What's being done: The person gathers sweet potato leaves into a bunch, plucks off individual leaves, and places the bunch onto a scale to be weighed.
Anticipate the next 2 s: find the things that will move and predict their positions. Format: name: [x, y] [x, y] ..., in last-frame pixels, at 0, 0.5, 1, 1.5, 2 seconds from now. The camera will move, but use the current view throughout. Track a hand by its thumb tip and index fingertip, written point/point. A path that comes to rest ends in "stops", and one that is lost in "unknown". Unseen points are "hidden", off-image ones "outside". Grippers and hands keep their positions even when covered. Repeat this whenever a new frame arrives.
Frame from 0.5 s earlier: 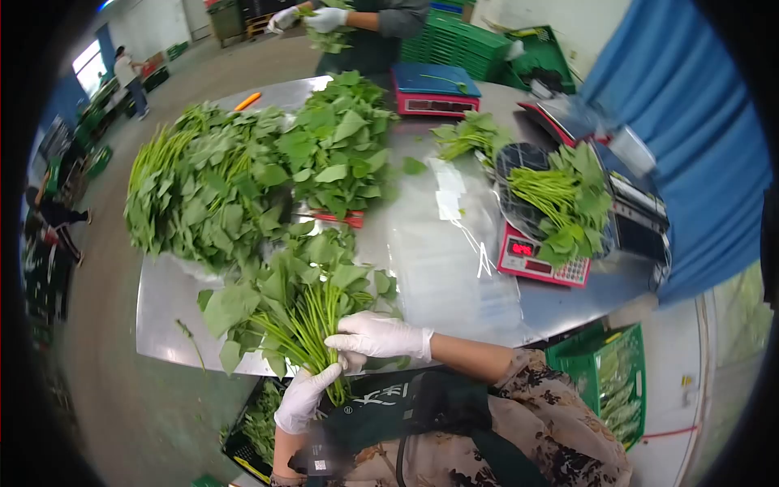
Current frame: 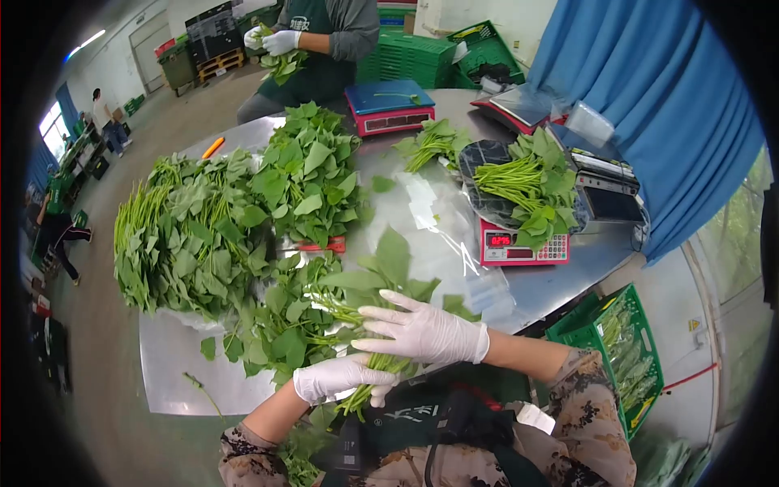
bunch of sweet potato leaves: [387, 326] [506, 266] [569, 129] [526, 157] [526, 147]
left hand: [396, 378]/[391, 388] [423, 275]/[426, 263] [545, 233]/[539, 223] [542, 231]/[537, 224] [491, 188]/[488, 189]
right hand: [395, 353]/[362, 342] [509, 280]/[499, 256] [571, 147]/[569, 127] [518, 175]/[520, 148] [537, 163]/[531, 143]

